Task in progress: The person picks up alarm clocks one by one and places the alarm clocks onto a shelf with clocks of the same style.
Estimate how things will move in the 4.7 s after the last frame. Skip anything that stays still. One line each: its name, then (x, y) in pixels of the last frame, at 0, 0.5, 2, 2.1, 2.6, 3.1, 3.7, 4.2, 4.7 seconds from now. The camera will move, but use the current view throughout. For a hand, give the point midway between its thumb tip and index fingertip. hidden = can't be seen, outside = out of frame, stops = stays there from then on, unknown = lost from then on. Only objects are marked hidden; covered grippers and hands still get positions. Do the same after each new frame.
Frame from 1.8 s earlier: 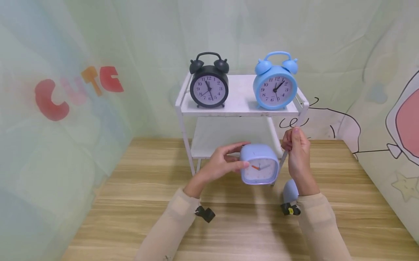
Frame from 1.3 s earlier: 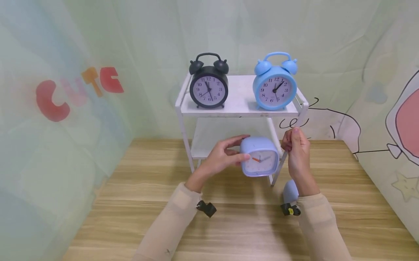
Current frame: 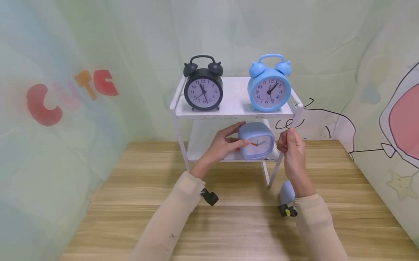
left hand: (238, 132) (240, 130) (240, 129) (241, 129) (239, 130) (231, 137) (203, 153) (191, 158) (176, 152)
right hand: (278, 136) (278, 136) (278, 135) (278, 136) (278, 136) (278, 136) (277, 136) (277, 135) (291, 136)

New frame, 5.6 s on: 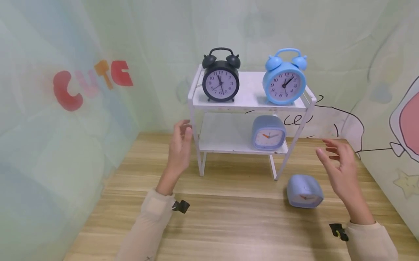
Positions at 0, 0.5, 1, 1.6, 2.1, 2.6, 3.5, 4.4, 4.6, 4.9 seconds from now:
pale blue square alarm clock: (304, 191) (304, 191) (304, 191) (304, 191) (304, 191) (303, 190) (301, 190) (285, 189) (279, 190) (268, 190)
left hand: (183, 124) (186, 123) (191, 126) (191, 128) (190, 132) stops
right hand: (311, 145) (318, 155) (307, 177) (305, 183) (305, 185) (304, 186) (303, 185) (287, 184) (282, 185) (271, 184)

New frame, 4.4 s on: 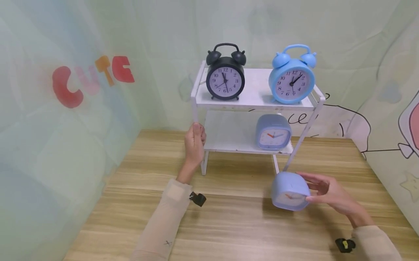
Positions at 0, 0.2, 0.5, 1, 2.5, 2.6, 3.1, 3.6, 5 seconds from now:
pale blue square alarm clock: (291, 191) (285, 192) (274, 193) (255, 187) (226, 150) (227, 148) (227, 141) (228, 137) (227, 132)
right hand: (292, 185) (286, 186) (276, 185) (257, 179) (228, 142) (228, 140) (227, 133) (228, 128) (230, 122)

